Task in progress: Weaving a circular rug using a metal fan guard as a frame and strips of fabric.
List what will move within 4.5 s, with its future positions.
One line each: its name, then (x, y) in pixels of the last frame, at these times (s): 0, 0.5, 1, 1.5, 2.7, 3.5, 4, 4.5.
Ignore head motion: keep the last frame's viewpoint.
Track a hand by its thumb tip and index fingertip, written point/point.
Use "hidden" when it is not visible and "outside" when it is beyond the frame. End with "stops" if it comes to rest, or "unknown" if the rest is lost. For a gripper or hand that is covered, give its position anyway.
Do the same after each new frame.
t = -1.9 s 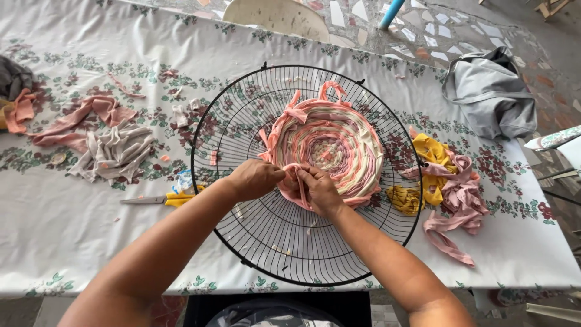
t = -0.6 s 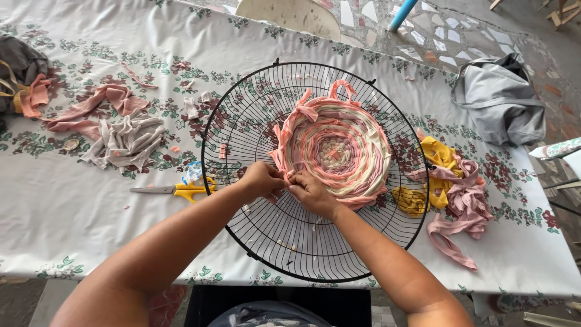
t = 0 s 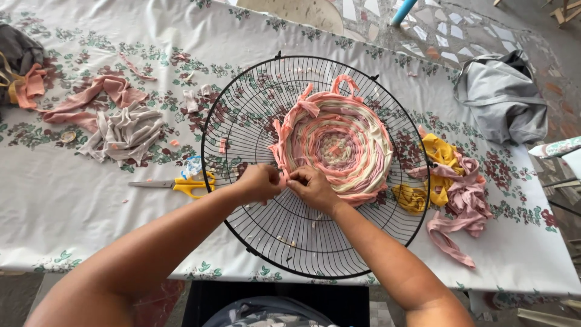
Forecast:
left hand: (279, 191)/(277, 188) (286, 200)/(289, 201) (295, 195)/(306, 186) (296, 195)/(298, 187) (296, 187)/(299, 184) (287, 190)/(290, 185) (292, 188)/(291, 188) (292, 186)/(288, 190)
right hand: (288, 185)/(288, 180) (304, 200)/(307, 193) (307, 196)/(300, 198) (309, 190)/(303, 187) (310, 184)/(308, 178) (314, 191)/(308, 186) (308, 199)/(300, 196) (295, 193)/(295, 184)

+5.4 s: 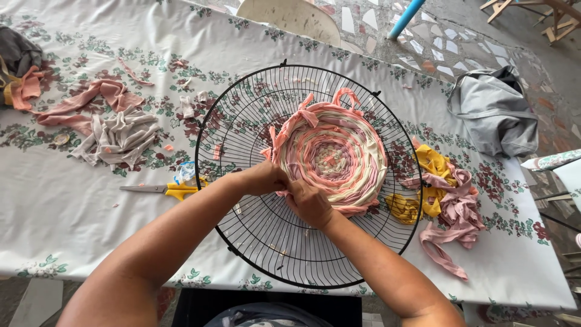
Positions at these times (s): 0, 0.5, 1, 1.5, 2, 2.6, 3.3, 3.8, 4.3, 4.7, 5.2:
left hand: (284, 190)/(288, 190) (284, 190)/(285, 190) (279, 184)/(278, 181) (260, 177)/(264, 168) (275, 183)/(279, 181) (266, 175)/(269, 175) (248, 162)/(254, 166) (265, 173)/(275, 166) (284, 191)/(293, 184) (309, 203)/(310, 198) (300, 198)/(309, 198)
right hand: (285, 193)/(291, 188) (287, 192)/(293, 191) (285, 192)/(294, 187) (284, 195)/(291, 191) (282, 188)/(283, 184) (278, 188)/(279, 184) (280, 189)/(280, 187) (284, 181)/(286, 176) (326, 199)/(323, 196) (337, 216)/(337, 208) (342, 213)/(333, 205)

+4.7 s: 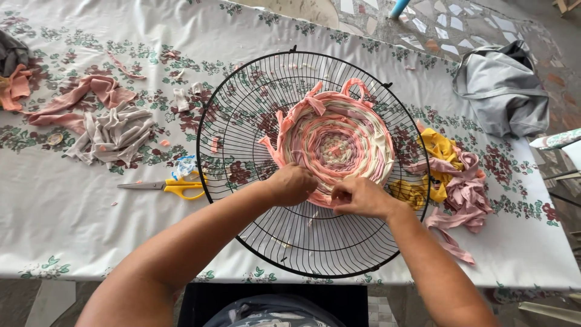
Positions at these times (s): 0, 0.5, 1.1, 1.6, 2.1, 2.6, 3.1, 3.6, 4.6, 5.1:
left hand: (308, 196)/(308, 192) (298, 192)/(308, 192) (314, 204)/(317, 204) (297, 195)/(299, 195) (281, 184)/(290, 184) (302, 179)/(291, 138) (278, 152)/(274, 138) (289, 190)/(303, 180) (279, 171)/(296, 169) (277, 180)/(288, 175)
right hand: (336, 210)/(336, 202) (341, 207)/(332, 199) (346, 198)/(350, 193) (340, 224)/(337, 214) (344, 242)/(326, 222) (376, 163)/(394, 143) (367, 166)/(383, 147) (323, 213)/(320, 192) (327, 187)/(321, 181) (329, 190)/(320, 183)

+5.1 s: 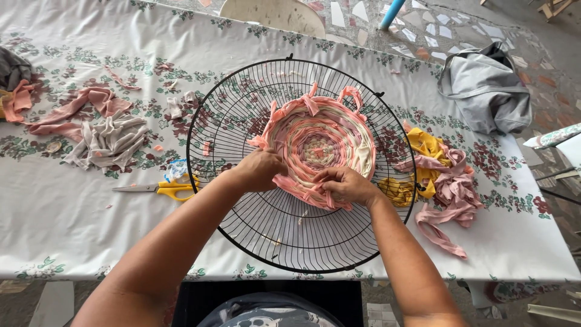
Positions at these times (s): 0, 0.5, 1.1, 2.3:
round pink and cream woven rug: (320, 151) (318, 151) (317, 151) (316, 162)
left hand: (273, 182)/(283, 177) (269, 182)/(274, 186) (308, 193)/(309, 186) (308, 209)/(323, 191)
right hand: (323, 189)/(314, 182) (314, 207)/(306, 200) (325, 198)/(319, 183) (361, 162)/(370, 147)

